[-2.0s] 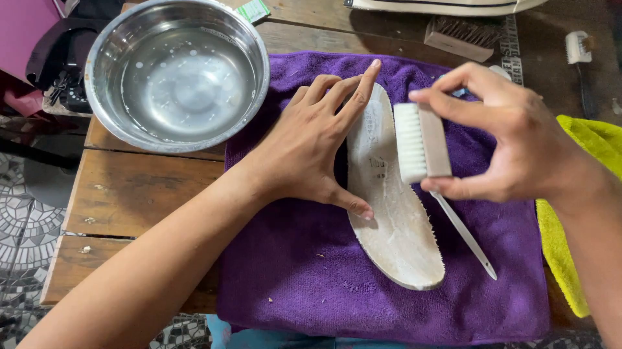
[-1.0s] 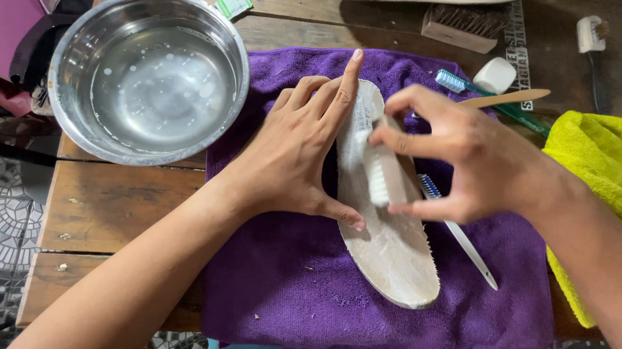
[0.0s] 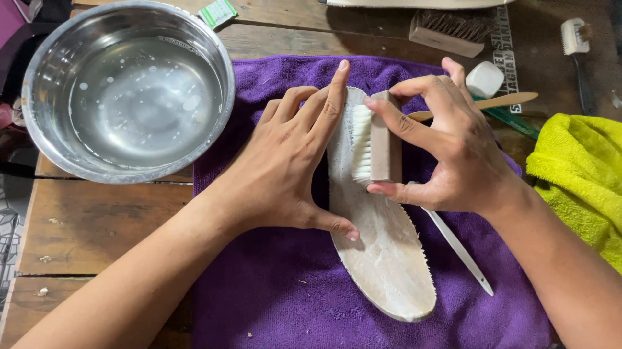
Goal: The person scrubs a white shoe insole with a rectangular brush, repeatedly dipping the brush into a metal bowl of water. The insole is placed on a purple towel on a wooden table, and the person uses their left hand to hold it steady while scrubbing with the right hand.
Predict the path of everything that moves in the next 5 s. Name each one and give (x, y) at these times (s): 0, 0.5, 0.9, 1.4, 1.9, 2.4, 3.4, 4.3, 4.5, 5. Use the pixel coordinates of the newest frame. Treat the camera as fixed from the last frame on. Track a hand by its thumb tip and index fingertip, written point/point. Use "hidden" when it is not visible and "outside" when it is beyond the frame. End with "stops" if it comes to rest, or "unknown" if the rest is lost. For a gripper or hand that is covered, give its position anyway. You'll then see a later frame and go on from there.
wooden brush with white bristles: (376, 142) (381, 144) (387, 148) (406, 123) (240, 74) (167, 82) (196, 63) (229, 73) (255, 60) (404, 146)
left hand: (360, 246)/(345, 71) (361, 246)/(345, 71) (361, 246)/(346, 73) (362, 234)/(341, 64) (358, 224)/(344, 85) (359, 229)/(346, 107) (359, 223)/(348, 98) (354, 227)/(351, 105) (353, 228)/(351, 93) (357, 236)/(335, 64)
right hand: (368, 188)/(370, 105) (372, 190)/(370, 109) (377, 194)/(374, 123) (394, 181)/(452, 42) (253, 141)/(219, 14) (208, 142)/outside (220, 122)/outside (217, 123)/(229, 45) (252, 67)/(264, 9) (406, 207)/(404, 103)

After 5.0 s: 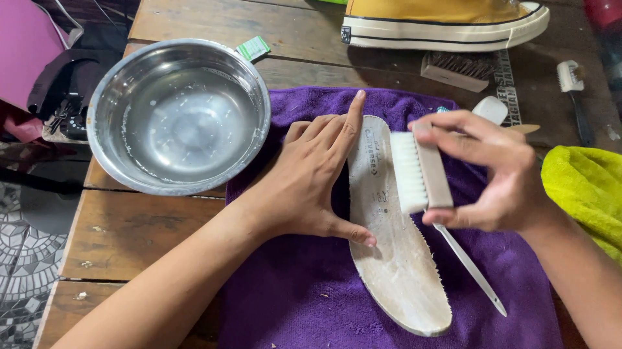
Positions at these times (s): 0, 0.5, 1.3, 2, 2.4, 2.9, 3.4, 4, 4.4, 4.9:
wooden brush with white bristles: (422, 169) (405, 185) (402, 187) (395, 219) (395, 230) (394, 262) (386, 245) (385, 272) (381, 269) (393, 292)
left hand: (376, 252)/(361, 95) (378, 251)/(365, 100) (378, 250)/(371, 106) (377, 247)/(374, 111) (358, 233)/(380, 120) (348, 230)/(385, 124) (349, 229)/(384, 126) (352, 228)/(383, 124) stops
right hand: (425, 224)/(422, 131) (394, 231)/(401, 168) (391, 235)/(396, 172) (390, 264)/(384, 206) (390, 275)/(386, 220) (395, 306)/(376, 250) (377, 293)/(367, 232) (385, 323)/(366, 260) (375, 317)/(368, 256) (391, 342)/(374, 277)

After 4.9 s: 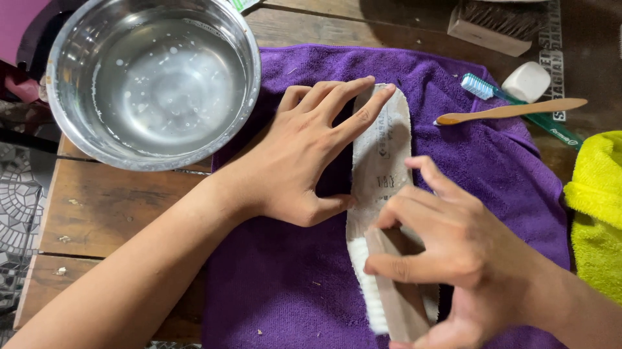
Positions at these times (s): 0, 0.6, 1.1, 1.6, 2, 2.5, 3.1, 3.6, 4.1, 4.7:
wooden brush with white bristles: (391, 287) (400, 312) (410, 243) (430, 216) (437, 218) (432, 236) (417, 185) (418, 224) (420, 244) (421, 229)
white shoe insole: (382, 217) (384, 219) (386, 215) (388, 217) (391, 217) (387, 236) (386, 240) stops
left hand: (347, 209)/(392, 87) (345, 213)/(393, 91) (349, 211)/(394, 89) (348, 209)/(394, 88) (358, 196)/(399, 71) (360, 169)/(401, 90) (361, 176)/(388, 111) (362, 178)/(384, 114) stops
right hand: (384, 341)/(371, 269) (387, 287)/(382, 299) (401, 290)/(404, 232) (412, 263)/(421, 205) (430, 282)/(422, 204) (429, 300)/(422, 217) (398, 237)/(412, 172) (405, 284)/(412, 213) (414, 300)/(410, 236) (416, 281)/(413, 220)

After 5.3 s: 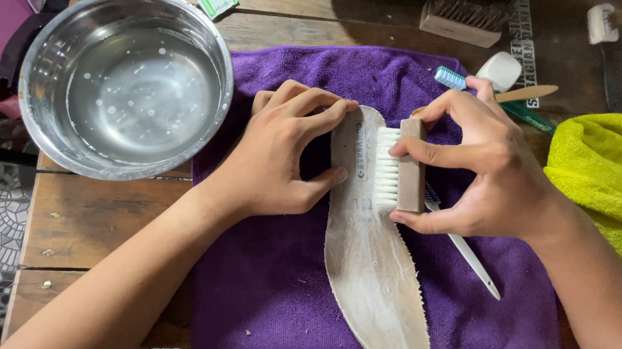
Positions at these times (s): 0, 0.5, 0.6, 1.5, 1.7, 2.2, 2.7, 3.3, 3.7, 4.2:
wooden brush with white bristles: (399, 169) (399, 192) (403, 226) (403, 232) (399, 196) (397, 202) (397, 197) (382, 244) (384, 232) (384, 237)
right hand: (385, 218)/(395, 155) (387, 240)/(393, 176) (399, 283)/(391, 217) (396, 289)/(389, 223) (383, 246)/(382, 180) (384, 252)/(381, 188) (391, 269)/(400, 134) (380, 311)/(368, 187) (378, 303)/(366, 179) (378, 298)/(381, 184)

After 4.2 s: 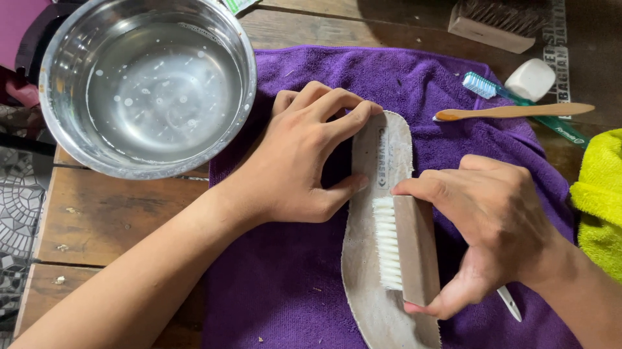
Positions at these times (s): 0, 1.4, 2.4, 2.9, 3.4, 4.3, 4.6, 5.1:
wooden brush with white bristles: (404, 248) (404, 229) (400, 244) (411, 220) (420, 212) (425, 270) (433, 286) (431, 297)
right hand: (396, 311)/(403, 193) (386, 290)/(395, 177) (389, 312)/(375, 177) (398, 283)/(398, 165) (410, 266)/(412, 152) (418, 328)/(414, 218) outside/(431, 233) outside/(420, 233)

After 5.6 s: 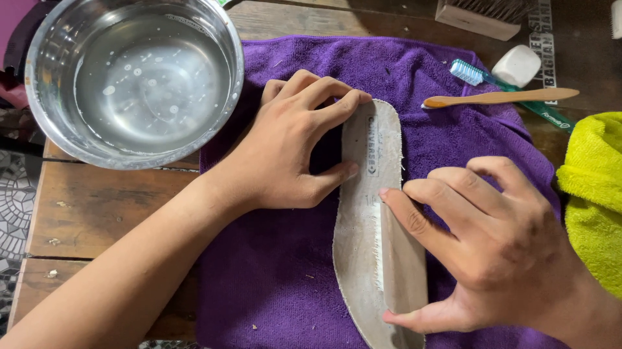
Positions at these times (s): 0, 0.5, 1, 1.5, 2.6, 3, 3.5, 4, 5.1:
wooden brush with white bristles: (399, 252) (404, 292) (402, 316) (399, 271) (392, 201) (378, 212) (375, 232) (358, 297) (394, 222)
right hand: (373, 314)/(392, 199) outside/(381, 238) (388, 276)/(375, 259) (387, 325)/(378, 217) (368, 256)/(396, 151) (357, 268)/(376, 161) (354, 293)/(371, 181) outside/(335, 242) (378, 277)/(389, 169)

